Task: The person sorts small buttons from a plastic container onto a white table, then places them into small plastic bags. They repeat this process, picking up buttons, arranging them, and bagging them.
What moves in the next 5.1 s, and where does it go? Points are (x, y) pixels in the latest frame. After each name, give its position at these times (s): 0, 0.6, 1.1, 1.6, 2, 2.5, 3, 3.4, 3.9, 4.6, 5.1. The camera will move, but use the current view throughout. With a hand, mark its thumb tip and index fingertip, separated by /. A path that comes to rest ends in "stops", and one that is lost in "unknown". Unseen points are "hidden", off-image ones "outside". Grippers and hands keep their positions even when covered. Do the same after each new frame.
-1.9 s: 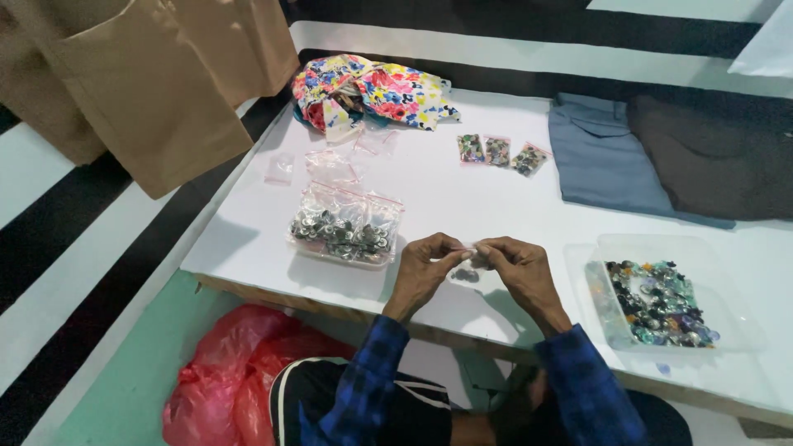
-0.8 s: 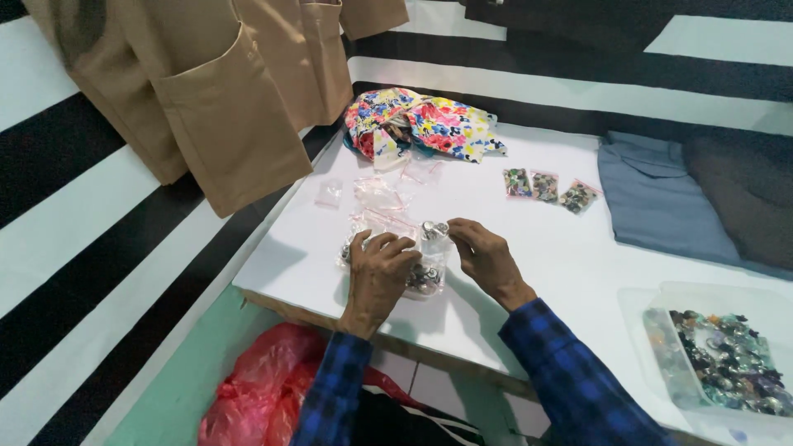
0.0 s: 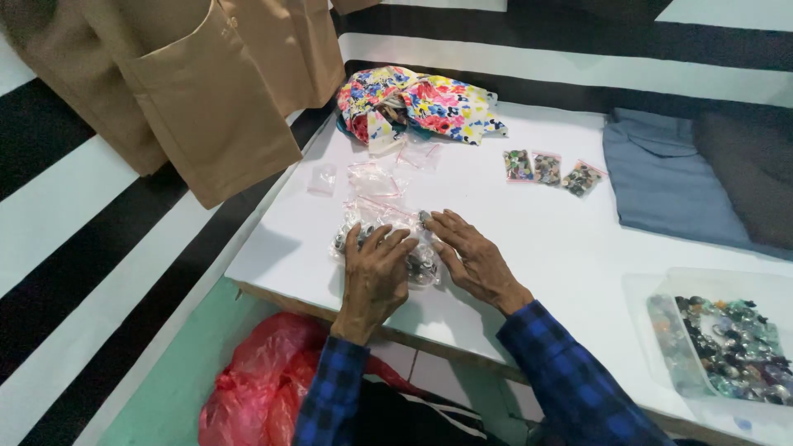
left hand: (402, 259)/(418, 244) (397, 279)/(420, 261) (537, 331)/(563, 325) (674, 331)/(709, 323) (661, 336)/(686, 325) (669, 326)/(713, 317) (678, 324)/(718, 314) (684, 331)/(691, 338) (694, 331)/(696, 339) (727, 338)/(734, 327) (718, 337)/(728, 327)
right hand: (435, 245)/(424, 222) (450, 247)/(443, 227) (570, 304)/(568, 283) (733, 334)/(717, 320) (758, 365)/(729, 352) (751, 367)/(712, 350) (736, 366)/(715, 349) (735, 350)/(724, 343) (724, 354)/(719, 347) (754, 343)/(749, 330) (763, 335)/(751, 317)

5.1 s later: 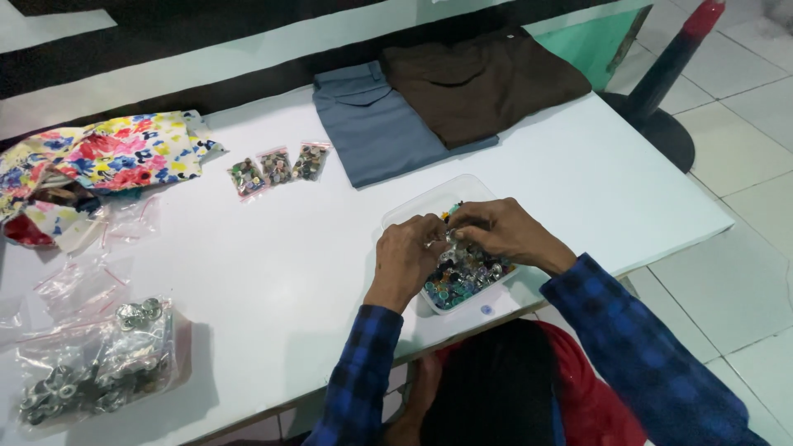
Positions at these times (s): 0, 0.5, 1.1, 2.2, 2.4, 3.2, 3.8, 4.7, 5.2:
dark round button: hidden (418, 228) (305, 302) (303, 309) (303, 312) (301, 312) (303, 313) stops
dark round button: hidden (434, 219) (314, 301) (312, 307) (311, 309) (310, 308) (311, 310) (313, 317) (313, 317)
left hand: (442, 246)/(443, 235) (414, 235)/(405, 228) (300, 311)/(295, 303) (292, 324)/(295, 306) (290, 324)/(295, 307) (288, 324)/(294, 308) (289, 324)/(296, 310) (293, 317)/(292, 303) (296, 309)/(293, 298)
right hand: (456, 232)/(445, 222) (433, 224)/(425, 215) (307, 306)/(307, 298) (301, 316)/(300, 303) (299, 316)/(299, 304) (302, 312)/(300, 302) (302, 311)/(299, 303) (305, 295)/(306, 293) (308, 346)/(302, 330)

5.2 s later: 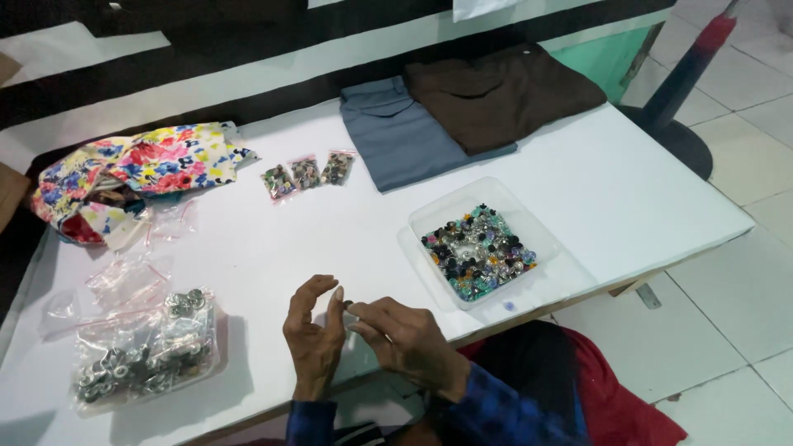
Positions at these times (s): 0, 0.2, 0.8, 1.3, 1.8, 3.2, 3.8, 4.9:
dark round button: hidden hidden hidden hidden hidden (458, 235) (355, 332) (331, 322)
dark round button: hidden hidden hidden hidden hidden (467, 235) (364, 330) (344, 317)
left hand: (340, 293)/(336, 283) (397, 278)/(398, 265) (435, 246)/(443, 233) (454, 245)/(455, 237) (454, 247)/(454, 239) (454, 244)/(456, 238) (355, 333)/(348, 337) (331, 331)/(323, 321)
right hand: (357, 321)/(351, 306) (436, 270)/(430, 259) (463, 244)/(460, 242) (460, 239)/(455, 239) (478, 243)/(473, 237) (471, 239)/(461, 235) (365, 336)/(360, 324) (347, 322)/(346, 305)

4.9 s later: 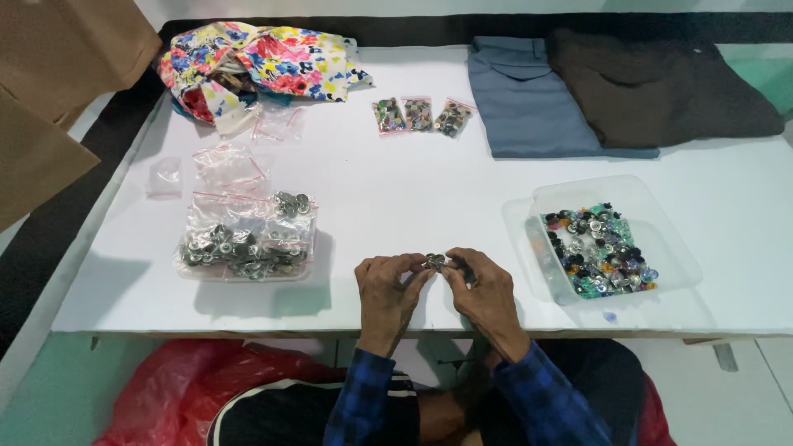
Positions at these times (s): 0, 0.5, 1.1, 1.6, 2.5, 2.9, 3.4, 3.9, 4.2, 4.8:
left hand: (431, 273)/(425, 261) (449, 275)/(442, 263) (563, 254)/(577, 243) (557, 248)/(573, 239) (555, 247)/(575, 239) (576, 253)/(581, 233) (582, 254)/(578, 242) (585, 254)/(584, 247) (581, 255)/(582, 246) (573, 246)/(584, 245)
right hand: (445, 271)/(449, 254) (508, 292)/(508, 272) (584, 247)/(574, 238) (582, 235)/(575, 223) (600, 233)/(594, 231) (595, 248)/(582, 244) (591, 251)/(584, 247) (599, 248)/(585, 248) (600, 250)/(587, 241) (603, 242)/(592, 234)

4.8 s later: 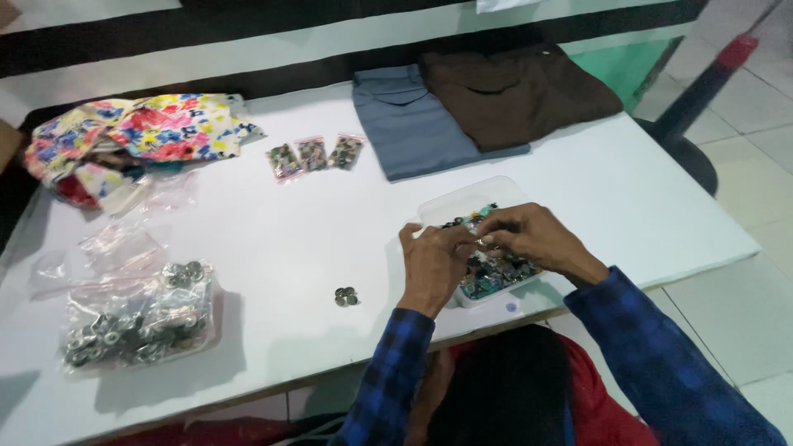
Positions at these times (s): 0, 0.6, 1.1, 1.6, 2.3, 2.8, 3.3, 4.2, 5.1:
dark round button: (473, 235) (404, 276) (336, 309) (327, 309) (328, 310) stops
dark round button: (481, 237) (405, 278) (338, 309) (338, 307) (342, 308) stops
left hand: (465, 246)/(473, 244) (405, 280)/(401, 278) (333, 317)/(330, 311) (322, 318)/(318, 307) (326, 316)/(316, 306) (326, 321)/(314, 306) (447, 260)/(453, 249) (461, 248)/(466, 241) (455, 246)/(462, 241)
right hand: (482, 238)/(473, 233) (410, 278)/(398, 271) (344, 312)/(335, 306) (339, 313)/(340, 294) (345, 312)/(344, 290) (361, 328)/(358, 306) (488, 240)/(479, 233) (487, 232)/(481, 229) (481, 232)/(471, 230)

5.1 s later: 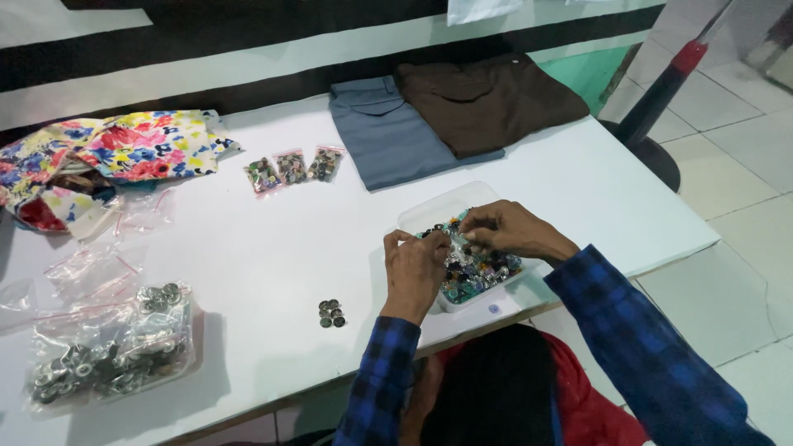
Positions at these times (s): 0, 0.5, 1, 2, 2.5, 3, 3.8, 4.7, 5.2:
dark round button: hidden (448, 230) (356, 315) (323, 333) stops
dark round button: (462, 232) (452, 231) (355, 308) (328, 335) (337, 334) stops
small empty clear zip bag: (150, 212) (150, 212) (150, 212) (150, 212) (150, 212) (150, 212) (150, 212) (151, 212) (190, 240)
left hand: (442, 250)/(449, 245) (443, 243)/(448, 240) (349, 320)/(347, 327) (313, 343)/(314, 334) (318, 347)/(313, 337) (318, 344)/(314, 335) (271, 318)/(274, 307) (251, 288)/(205, 261) (253, 285)/(206, 263)
right hand: (466, 235)/(457, 233) (457, 237)/(449, 229) (369, 310)/(361, 302) (335, 333)/(333, 326) (345, 335)/(343, 315) (344, 331)/(344, 311) (338, 298)/(340, 276) (177, 234)/(147, 202) (217, 247)/(194, 242)

